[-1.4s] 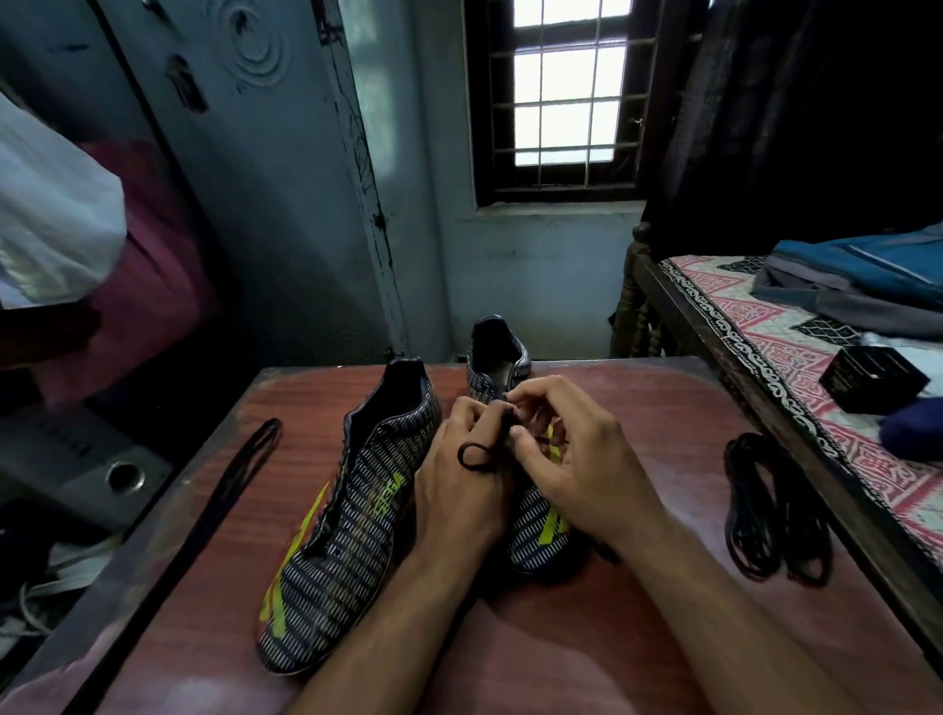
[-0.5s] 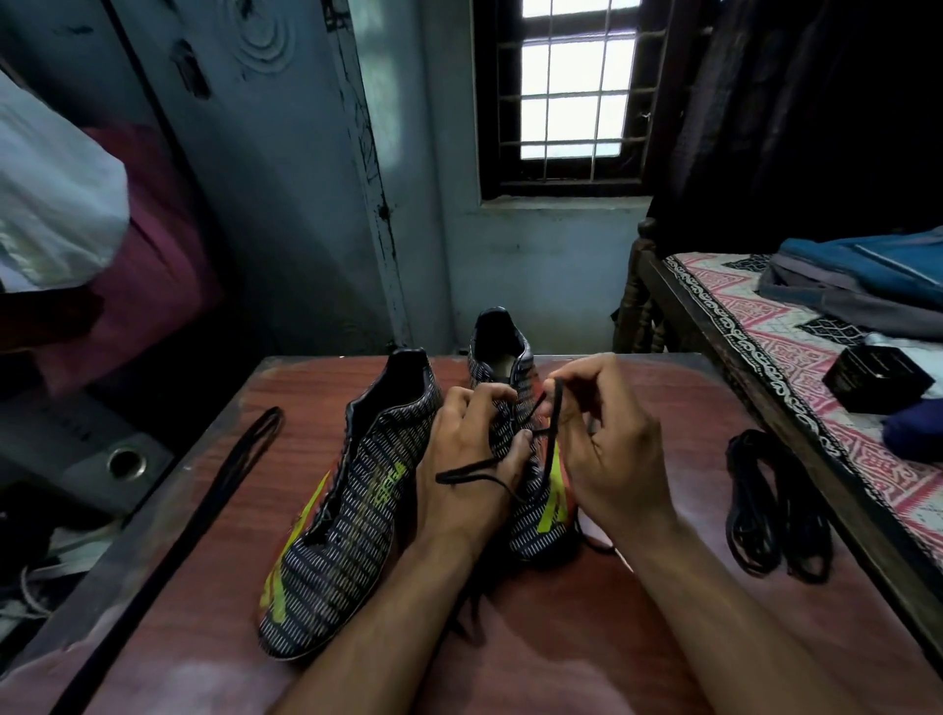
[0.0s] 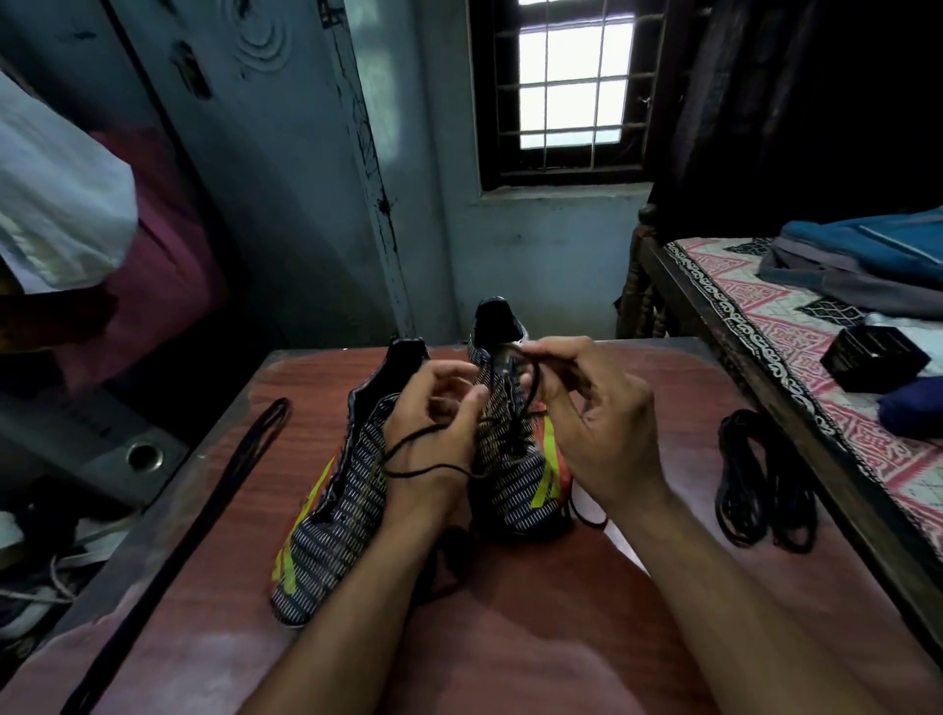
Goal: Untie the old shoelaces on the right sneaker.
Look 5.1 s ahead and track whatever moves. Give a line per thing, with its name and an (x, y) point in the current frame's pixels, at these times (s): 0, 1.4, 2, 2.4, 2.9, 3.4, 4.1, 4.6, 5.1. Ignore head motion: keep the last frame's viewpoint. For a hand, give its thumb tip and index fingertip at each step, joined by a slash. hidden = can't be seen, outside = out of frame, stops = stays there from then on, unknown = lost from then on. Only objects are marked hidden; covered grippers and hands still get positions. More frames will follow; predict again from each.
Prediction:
black shoelace: (508, 427) (522, 424) (524, 412) (518, 405) (520, 401) (527, 395) (523, 406) (533, 403) (523, 410)
striped sneaker with yellow and orange accents: (516, 432) (521, 417) stops
left hand: (482, 387)/(479, 372) (511, 425)/(527, 405) (507, 412)/(508, 398) (513, 410)/(511, 399) (512, 419)/(510, 394) (515, 407)/(510, 402) (514, 425)/(521, 382) (519, 422)/(525, 404) (517, 411)/(524, 385)
right hand: (543, 365)/(531, 348) (534, 407)/(534, 411) (508, 423)/(511, 419) (528, 392)/(525, 396) (520, 413)/(522, 412) (518, 400)/(521, 382) (529, 405)/(518, 395) (545, 368)/(546, 367) (526, 408)/(518, 406)

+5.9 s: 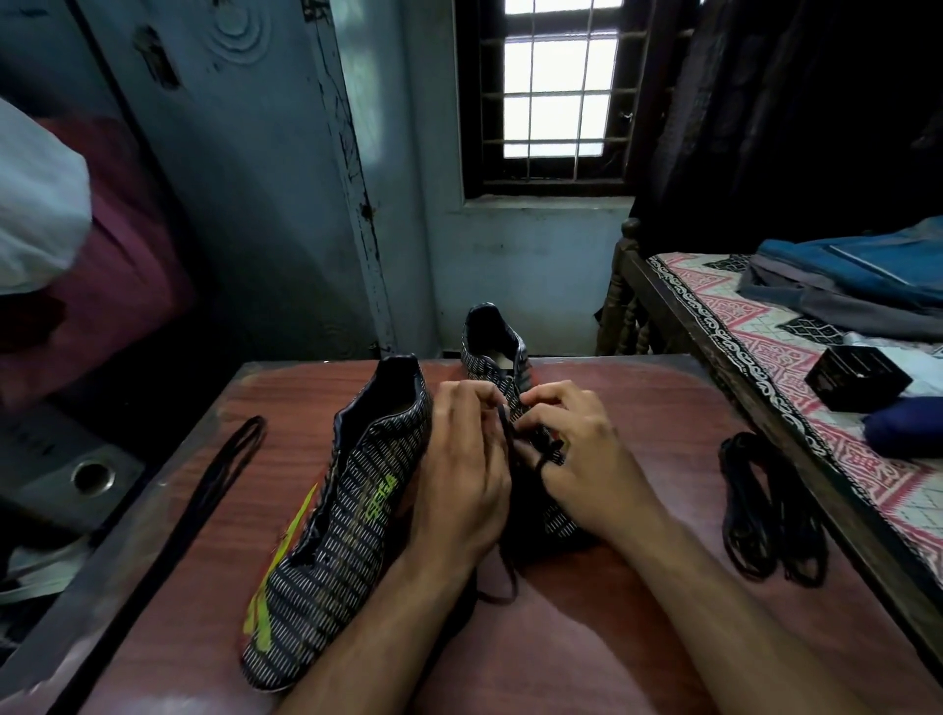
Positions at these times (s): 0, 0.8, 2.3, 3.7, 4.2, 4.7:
black shoelace: (519, 445) (536, 463) (529, 449) (516, 449) (554, 447) (531, 434)
left hand: (489, 407)/(499, 403) (525, 439)/(520, 434) (518, 444)/(523, 419) (480, 460)/(508, 411) (549, 426)/(550, 398) (554, 434)/(528, 415)
right hand: (511, 445)/(511, 433) (549, 438)/(532, 406) (555, 418)/(546, 424) (554, 424)/(542, 403) (618, 380)/(576, 378) (589, 389)/(596, 400)

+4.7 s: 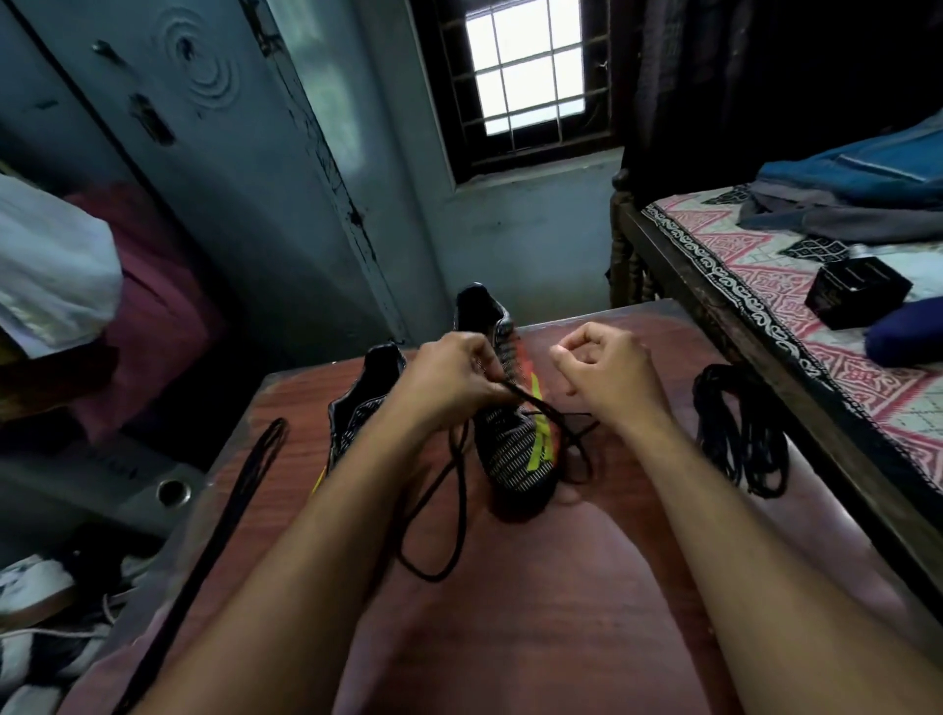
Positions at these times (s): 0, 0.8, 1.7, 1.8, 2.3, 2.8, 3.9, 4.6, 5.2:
black shoelace: (501, 398) (550, 442) (484, 402) (484, 394) (493, 411) (485, 385) (482, 403) (510, 425) (513, 454)
striped sneaker with yellow and orange accents: (510, 413) (513, 405) (501, 403) (500, 402) (497, 399) (499, 401) (505, 399) (510, 398) (501, 397)
left hand: (521, 395)/(496, 382) (518, 410)/(506, 395) (495, 423)/(491, 404) (495, 420)/(489, 400) (506, 408)/(509, 394) (494, 373)/(496, 380) (491, 376)/(496, 374) (522, 395)/(517, 380) (487, 377)/(495, 363)
right hand: (554, 349)/(560, 358) (522, 383)/(533, 389) (502, 401)/(499, 393) (507, 387)/(507, 387) (509, 405)/(494, 394) (504, 402)/(498, 391) (516, 381)/(504, 369) (518, 349)/(519, 358) (504, 389)/(504, 388)

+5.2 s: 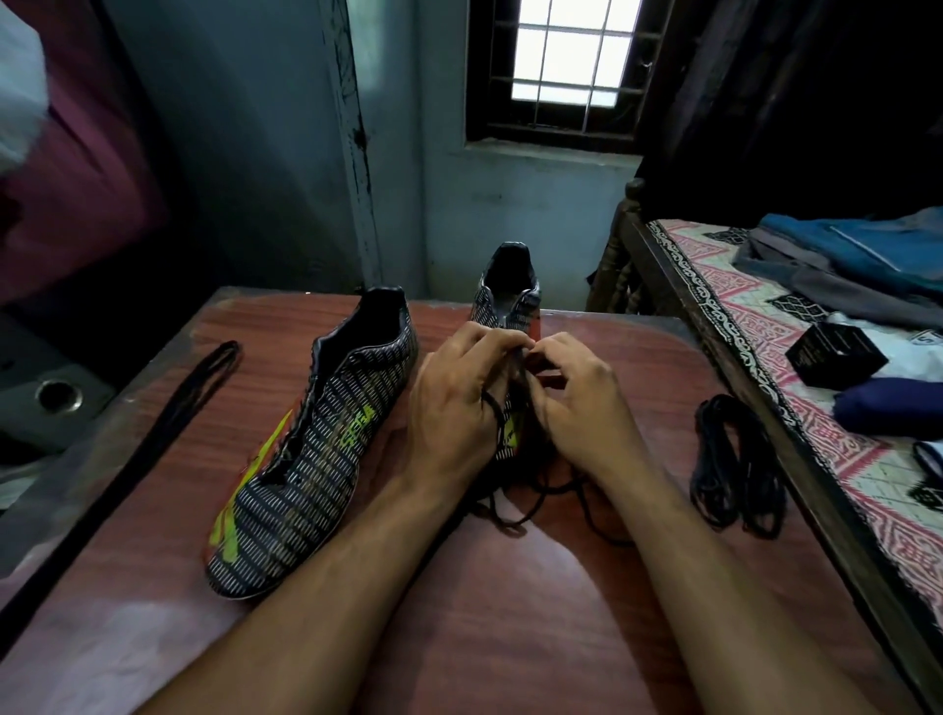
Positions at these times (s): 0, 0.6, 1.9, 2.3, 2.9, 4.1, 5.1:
black shoelace: (516, 442) (543, 420) (549, 473) (541, 468) (537, 454) (504, 406) (499, 428)
striped sneaker with yellow and orange accents: (510, 377) (519, 376) (535, 378) (534, 377) (538, 373) (537, 370) (529, 370)
left hand: (511, 352)/(521, 339) (514, 363)/(521, 354) (527, 385)/(521, 377) (497, 375)/(520, 364) (522, 387)/(525, 381) (509, 369)/(509, 371) (509, 385)/(498, 375)
right hand: (517, 369)/(517, 368) (601, 322)/(588, 322) (550, 348)/(538, 342) (514, 418)/(515, 356) (521, 398)/(520, 352) (513, 356)/(512, 341) (515, 399)/(523, 369)

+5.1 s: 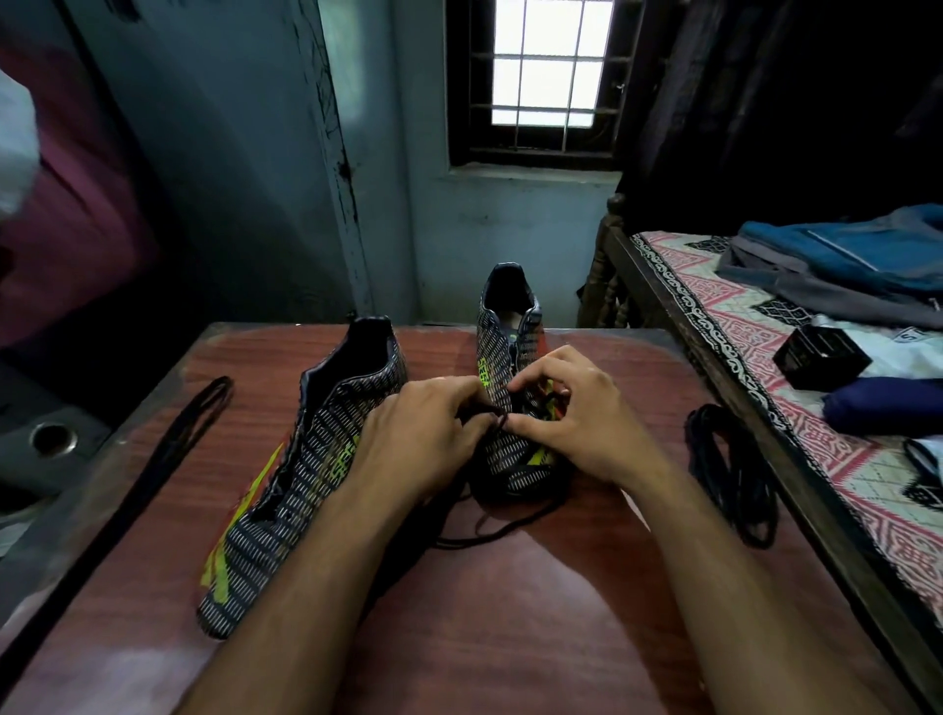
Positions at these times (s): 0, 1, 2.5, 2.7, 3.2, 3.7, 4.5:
black shoelace: (489, 450) (442, 399) (450, 524) (443, 528) (447, 466) (452, 462) (483, 423)
striped sneaker with yellow and orange accents: (516, 391) (509, 389) (490, 412) stops
left hand: (497, 407)/(486, 397) (389, 352)/(411, 351) (451, 431)/(464, 416) (419, 428)/(441, 421) (439, 429)/(445, 411) (440, 427)/(446, 417) (334, 401)/(344, 343)
right hand: (504, 420)/(510, 390) (533, 417)/(527, 404) (508, 406)/(485, 400) (509, 404)/(485, 402) (477, 407)/(447, 389) (480, 430)/(462, 400) (488, 310)/(485, 306)

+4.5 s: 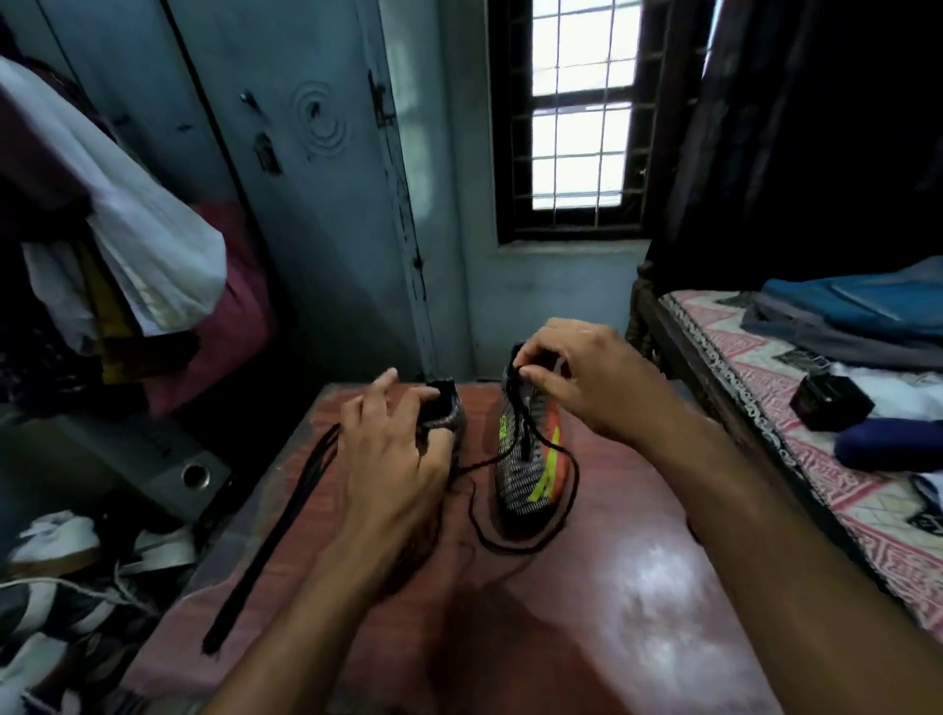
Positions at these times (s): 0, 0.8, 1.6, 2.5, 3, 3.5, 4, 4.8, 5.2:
black shoelace: (523, 442) (526, 401) (461, 564) (410, 613) (410, 601) (423, 614) (422, 616) (413, 618) (422, 618)
left hand: (435, 428)/(436, 395) (508, 329)/(459, 377) (367, 554)/(361, 542) (333, 647)/(338, 638) (317, 654)/(324, 624) (305, 668)/(318, 631) (299, 643)/(306, 630) (285, 627)/(292, 611) (290, 623)/(302, 599)
right hand: (524, 373)/(522, 370) (570, 490)/(564, 488) (569, 565)/(563, 565) (507, 558)/(505, 552) (548, 536)/(537, 535) (558, 575)/(555, 574) (573, 594)/(565, 594) (581, 618)/(574, 617) (589, 609)/(577, 611)

